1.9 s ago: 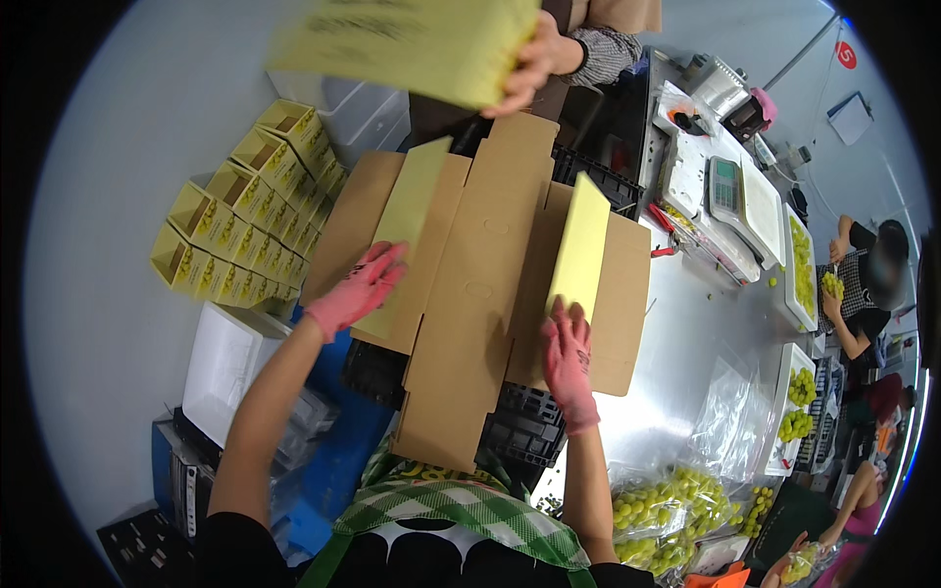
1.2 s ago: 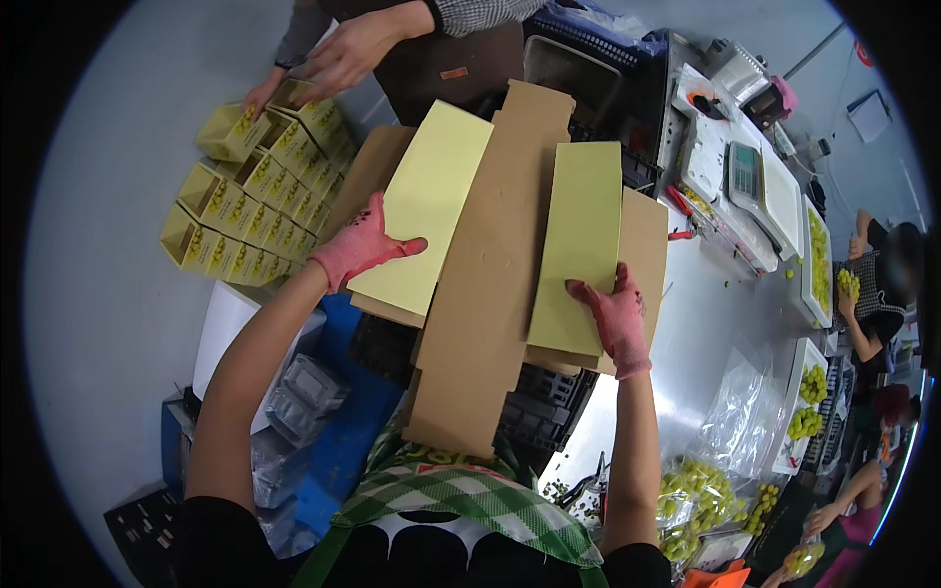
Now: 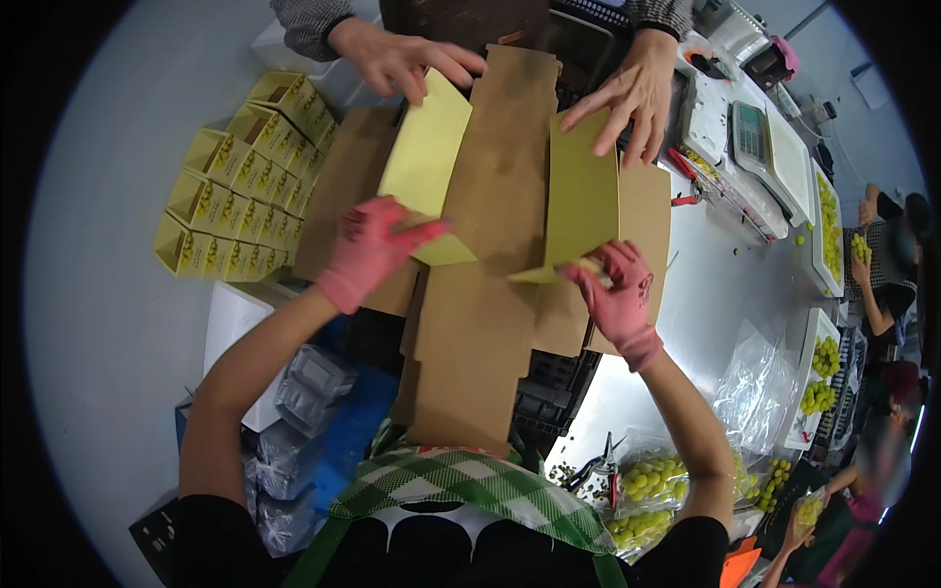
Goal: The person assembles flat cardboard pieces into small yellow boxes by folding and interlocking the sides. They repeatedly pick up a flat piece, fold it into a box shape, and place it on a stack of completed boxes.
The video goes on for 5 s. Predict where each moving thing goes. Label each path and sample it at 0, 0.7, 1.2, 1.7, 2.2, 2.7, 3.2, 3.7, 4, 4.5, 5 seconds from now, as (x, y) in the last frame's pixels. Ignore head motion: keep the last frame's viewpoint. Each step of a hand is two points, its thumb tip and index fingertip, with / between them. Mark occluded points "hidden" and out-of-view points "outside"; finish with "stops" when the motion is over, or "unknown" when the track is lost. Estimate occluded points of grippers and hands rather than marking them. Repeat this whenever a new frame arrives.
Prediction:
yellow cardboard box: (493, 220) (505, 195) (511, 189) (513, 181) (506, 183) (489, 236) (481, 251) (495, 232) (501, 226) (498, 215) (493, 211)
left hand: (440, 242)/(418, 237) (502, 282)/(463, 264) (492, 296)/(476, 260) (483, 240)/(475, 201) (473, 281)/(478, 236) (480, 365)/(501, 315) (465, 355)/(497, 337) (483, 326)/(473, 271) (445, 326)/(426, 266) (421, 267)/(443, 238) (355, 226)/(372, 208)
right hand: (550, 291)/(575, 270) (548, 359)/(535, 325) (547, 305)/(553, 260) (546, 257)/(561, 202) (534, 296)/(531, 270) (502, 326)/(550, 265) (500, 313)/(542, 254) (502, 316)/(492, 246) (450, 325)/(445, 302) (483, 326)/(449, 305) (595, 232)/(612, 210)

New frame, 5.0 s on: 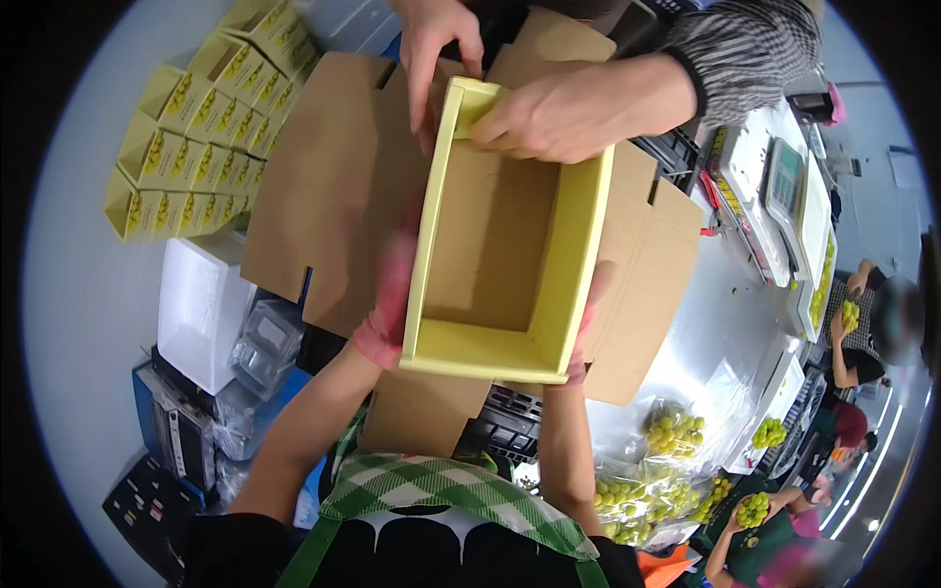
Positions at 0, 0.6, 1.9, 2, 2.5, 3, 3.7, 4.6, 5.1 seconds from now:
yellow cardboard box: (500, 235) (486, 206) (197, 59) stops
yellow cardboard box: (478, 243) (478, 243) (467, 231) (470, 233) (476, 239) (472, 243) (471, 238) (484, 236) (495, 207)
left hand: (317, 224)/(342, 191) (390, 195)/(402, 168) (287, 206)/(247, 185) (289, 207)/(250, 183) (263, 216)/(259, 193) (347, 263)/(328, 229) (374, 282)/(342, 240) (402, 372)/(380, 336) (451, 357)/(442, 317)
right hand: (615, 283)/(639, 254) (583, 260)/(603, 226) (634, 355)/(671, 355) (641, 351)/(676, 348) (651, 349)/(682, 336) (619, 358)/(658, 332) (570, 335)/(595, 303) (548, 418)/(540, 384) (475, 355)/(510, 352)

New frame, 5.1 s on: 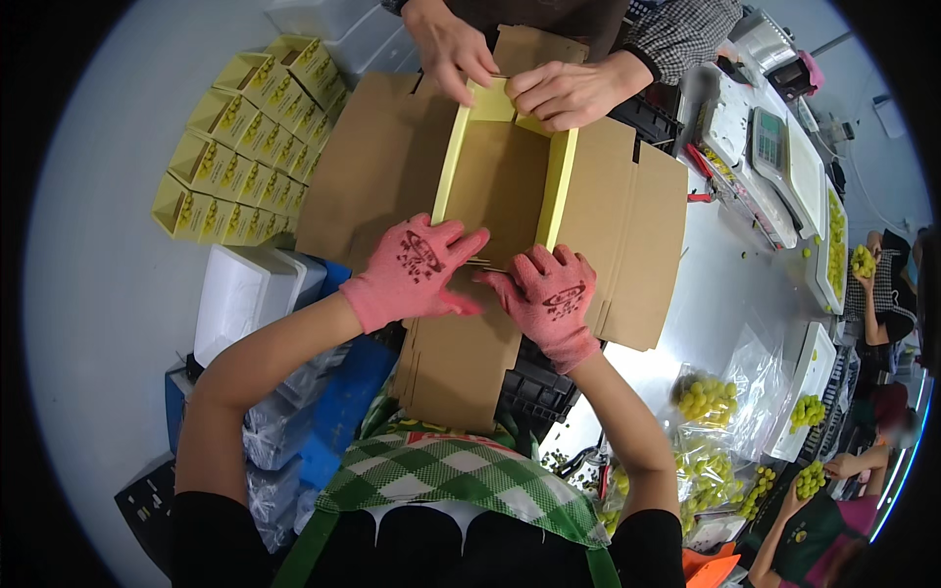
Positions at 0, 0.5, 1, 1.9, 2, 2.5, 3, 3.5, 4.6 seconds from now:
yellow cardboard box: (503, 179) (492, 178) (488, 172) (490, 180) (482, 187) (482, 211) (474, 194) (487, 193) (492, 178)
left hand: (471, 289)/(461, 249) (480, 283)/(447, 255) (421, 237)/(452, 203) (475, 290)/(475, 243) (498, 306)/(494, 271) (488, 324)/(515, 289) (500, 297)/(519, 270) (385, 239)/(403, 218) (381, 212)/(387, 188)
right hand: (491, 279)/(521, 272) (522, 371)/(492, 352) (534, 270)/(556, 238) (529, 288)/(522, 259) (524, 289)/(513, 259) (517, 279)/(547, 221) (543, 278)/(550, 204) (469, 305)/(460, 277) (476, 275)/(464, 227)

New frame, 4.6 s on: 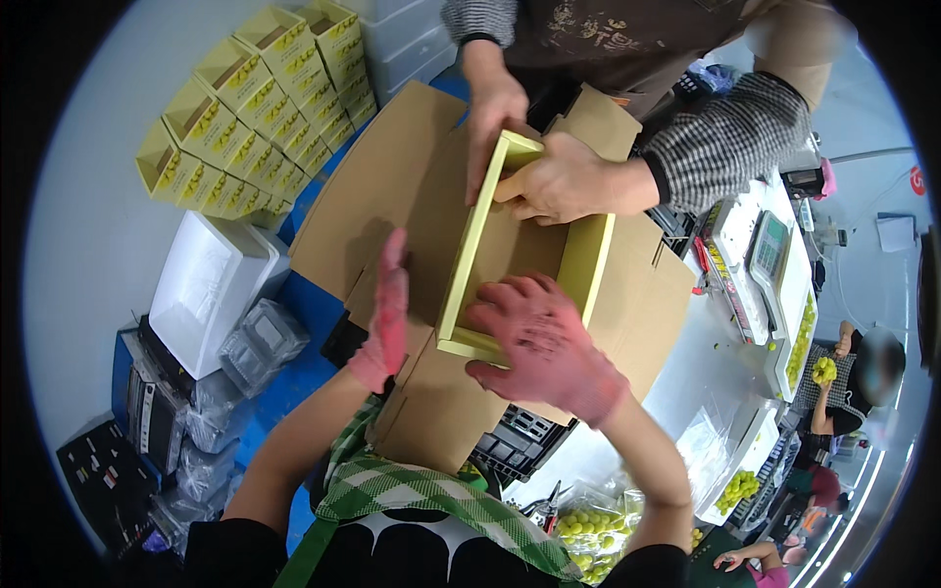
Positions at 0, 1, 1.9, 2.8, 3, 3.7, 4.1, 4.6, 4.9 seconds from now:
yellow cardboard box: (522, 250) (318, 8) stops
yellow cardboard box: (493, 272) (507, 268) (499, 262) (532, 255) (527, 268) (537, 250) (535, 243) (530, 238) (545, 250)
left hand: (400, 261)/(408, 228) (361, 198)/(337, 171) (451, 289)/(446, 247) (502, 324)/(535, 278) (419, 379)/(468, 341) (491, 347)/(480, 313) (499, 368)/(477, 339) (496, 353)/(479, 324) (519, 365)/(505, 326)
right hand: (494, 363)/(490, 307) (621, 378)/(634, 380) (530, 356)/(562, 338) (547, 333)/(591, 296) (561, 371)/(562, 339) (529, 354)/(560, 357) (558, 394)/(571, 355) (533, 423)/(528, 408) (572, 376)/(594, 347)

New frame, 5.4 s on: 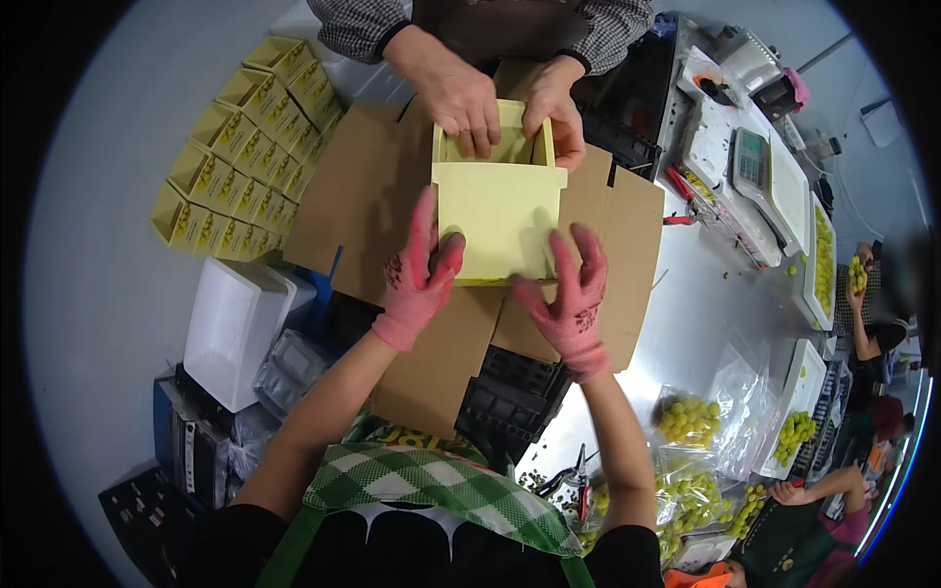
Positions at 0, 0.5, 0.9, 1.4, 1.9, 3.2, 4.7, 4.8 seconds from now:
yellow cardboard box: (497, 198) (505, 214) (488, 252) (453, 276) (264, 46) stops
yellow cardboard box: (473, 257) (473, 257) (473, 257) (473, 257) (473, 257) (473, 257) (471, 224) (471, 227)
left hand: (451, 252)/(450, 213) (456, 302)/(449, 271) (476, 336)/(487, 300) (460, 344)/(499, 311) (488, 305)/(495, 261) (360, 211)/(369, 192) (409, 252)/(400, 230) (414, 255)/(402, 231)
right hand: (521, 284)/(549, 234) (537, 302)/(522, 266) (507, 307)/(539, 256) (503, 292)/(528, 245) (570, 273)/(568, 199) (609, 244)/(624, 214) (493, 298)/(518, 278) (502, 299)/(525, 277)

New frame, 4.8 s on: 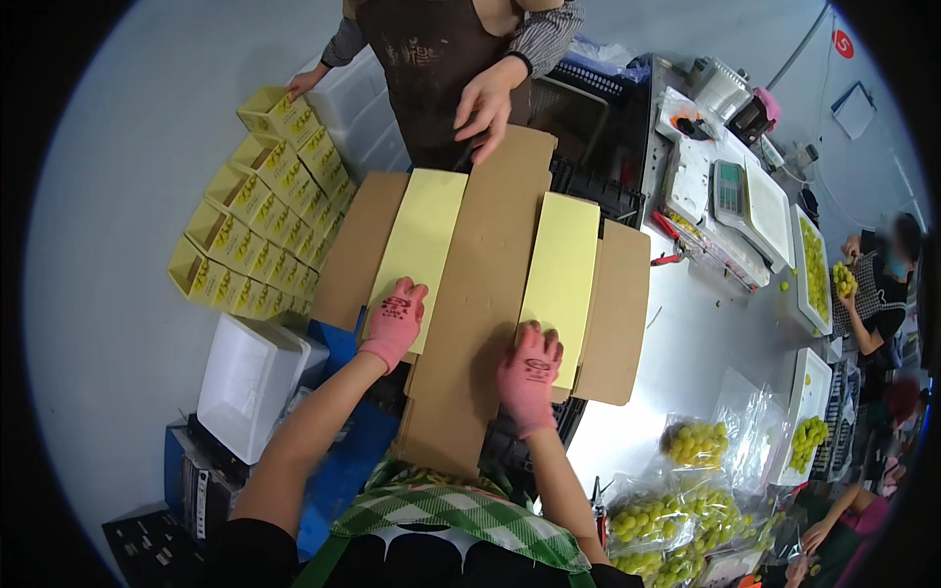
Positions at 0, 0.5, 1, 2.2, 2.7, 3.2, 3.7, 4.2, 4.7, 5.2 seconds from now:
yellow cardboard box: (479, 287) (480, 288) (487, 266) (491, 249) (490, 251) (492, 253) (495, 259) (482, 280) (478, 282) (482, 262)
left hand: (429, 315)/(417, 293) (410, 293)/(381, 267) (416, 366)/(448, 323) (476, 344)/(458, 315) (474, 331)/(474, 300) (452, 311)/(438, 258) (453, 342)/(447, 318) (487, 379)/(506, 339) (476, 372)/(497, 359) (440, 329)/(440, 286)
right hand: (511, 349)/(531, 328) (548, 333)/(565, 320) (541, 363)/(515, 336) (527, 414)/(501, 393) (525, 340)/(531, 324) (521, 324)/(522, 281) (524, 336)/(517, 311) (494, 351)/(535, 293) (488, 346)/(526, 288) (477, 338)/(470, 291)

